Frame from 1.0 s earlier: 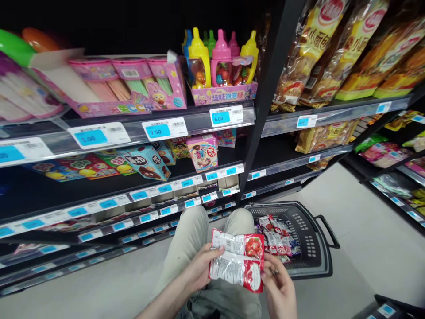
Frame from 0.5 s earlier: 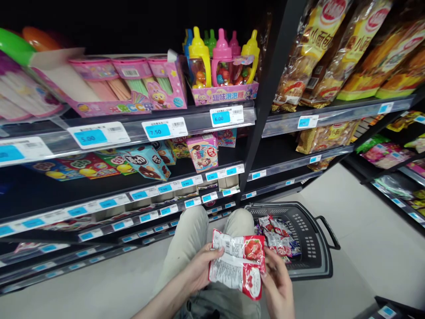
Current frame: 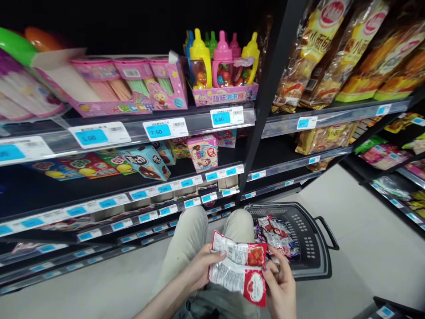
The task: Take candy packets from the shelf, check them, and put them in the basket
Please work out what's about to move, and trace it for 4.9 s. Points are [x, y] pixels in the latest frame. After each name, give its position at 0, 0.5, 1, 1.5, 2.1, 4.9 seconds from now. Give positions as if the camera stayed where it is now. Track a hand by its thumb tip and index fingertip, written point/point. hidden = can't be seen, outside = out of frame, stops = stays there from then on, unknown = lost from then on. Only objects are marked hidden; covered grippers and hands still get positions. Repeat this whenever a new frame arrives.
red and white strawberry candy packet: [238, 267] [239, 261] [248, 269] [254, 289] [249, 279] hidden
left hand: [228, 254]/[232, 249] [232, 251]/[237, 249] [227, 255]/[244, 257] [247, 304]/[252, 282] [240, 297]/[241, 276] [66, 221]/[66, 217]
right hand: [266, 267]/[266, 253] [260, 257]/[259, 254] [268, 256]/[273, 269] [277, 270]/[267, 251] [259, 258]/[261, 269] unknown

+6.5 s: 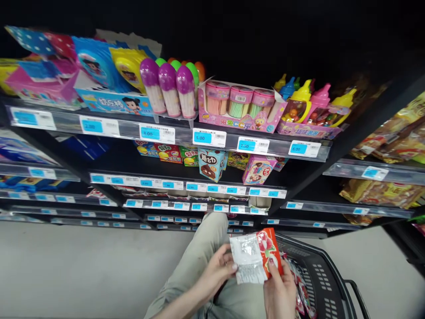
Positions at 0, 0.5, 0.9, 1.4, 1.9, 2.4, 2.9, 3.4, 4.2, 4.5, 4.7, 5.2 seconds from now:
red and white lychee candy packet: [255, 257] [259, 279] [264, 298] [266, 297] [268, 300] [263, 297] [264, 301] [265, 301] [264, 299] [265, 298] [265, 299] [265, 293]
left hand: [236, 266]/[237, 247] [246, 273]/[243, 256] [253, 294]/[256, 277] [253, 284]/[259, 282] [257, 275]/[253, 277] [255, 278]/[253, 279] [256, 287]/[268, 292] [261, 289]/[261, 296] [260, 280]/[254, 278] [259, 279]/[248, 278] [258, 280]/[250, 284] [259, 272]/[255, 273]
right hand: [272, 261]/[274, 260] [276, 295]/[274, 281] [274, 315]/[275, 309] [279, 310]/[276, 309] [283, 307]/[277, 308] [274, 298]/[272, 300] [277, 303]/[268, 296] [277, 303]/[271, 305] [273, 293]/[279, 308] [273, 296]/[279, 307] [276, 301]/[278, 307] [278, 300]/[275, 293]

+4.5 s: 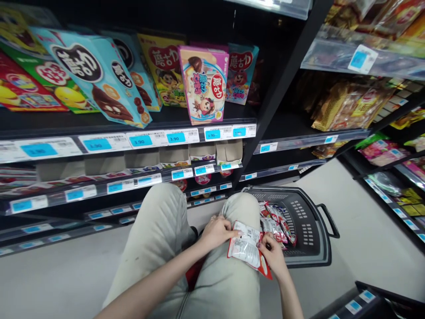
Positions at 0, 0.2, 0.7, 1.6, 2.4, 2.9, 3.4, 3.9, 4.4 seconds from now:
red and white lychee candy packet: [249, 248] [249, 249] [247, 245] [243, 241] [244, 243] [243, 244] [240, 245] [243, 242] [243, 243]
left hand: [240, 233]/[228, 236] [238, 235]/[231, 241] [236, 227]/[233, 229] [237, 234]/[240, 228] [238, 236]/[242, 230] [237, 227]/[240, 233] [227, 217]/[224, 228] [219, 217]/[234, 211] [231, 219]/[231, 226]
right hand: [258, 242]/[265, 250] [261, 246]/[264, 251] [263, 245]/[259, 240] [264, 253]/[269, 238] [256, 253]/[257, 242] [261, 241]/[257, 238] [253, 254]/[249, 249] [265, 260]/[255, 249] [263, 252]/[267, 242]

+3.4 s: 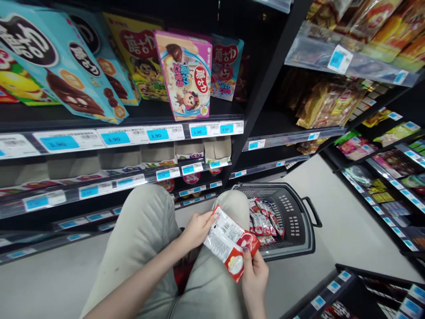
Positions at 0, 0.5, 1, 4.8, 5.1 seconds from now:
red and white lychee candy packet: hidden hidden hidden [193, 242] [213, 245]
left hand: [217, 216]/[214, 227] [208, 217]/[224, 209] [222, 217]/[221, 224] unknown
right hand: [243, 250]/[240, 246] [255, 256]/[245, 245] [253, 247]/[257, 237] [211, 236]/[218, 217] [232, 243]/[237, 247]

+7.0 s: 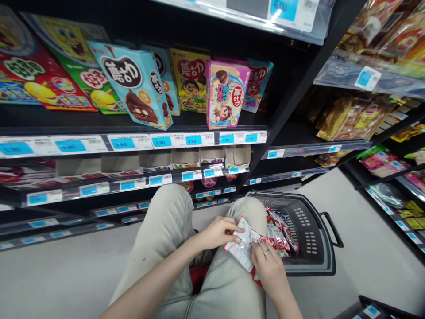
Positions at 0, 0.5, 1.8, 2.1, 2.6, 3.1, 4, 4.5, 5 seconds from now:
left hand: [241, 241]/[246, 233] [241, 236]/[243, 239] [239, 226]/[237, 230] [239, 224]/[237, 231] [240, 229]/[233, 231] [241, 228]/[235, 229] [241, 234]/[235, 231] [242, 227]/[242, 232] [244, 230]/[248, 234]
right hand: [254, 251]/[250, 245] [263, 247]/[253, 248] [266, 252]/[259, 251] [263, 246]/[260, 250] [262, 252]/[270, 244] [267, 248]/[265, 246] [264, 246]/[266, 242] [267, 249]/[266, 237] [274, 253]/[272, 244]

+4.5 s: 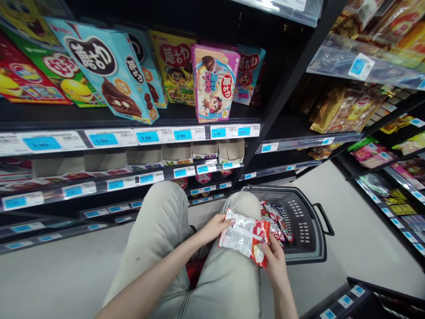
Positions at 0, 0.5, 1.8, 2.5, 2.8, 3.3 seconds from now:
red and white lychee candy packet: [245, 237] [248, 240] [249, 239] [250, 242] stops
left hand: [236, 221]/[237, 226] [238, 224]/[242, 228] [238, 223]/[243, 227] [237, 225]/[243, 229] [239, 228]/[244, 233] [241, 240]/[242, 241]
right hand: [261, 242]/[261, 230] [268, 245]/[267, 237] [266, 247]/[265, 236] [273, 246]/[267, 242] [272, 243]/[270, 242] [265, 238]/[262, 240]

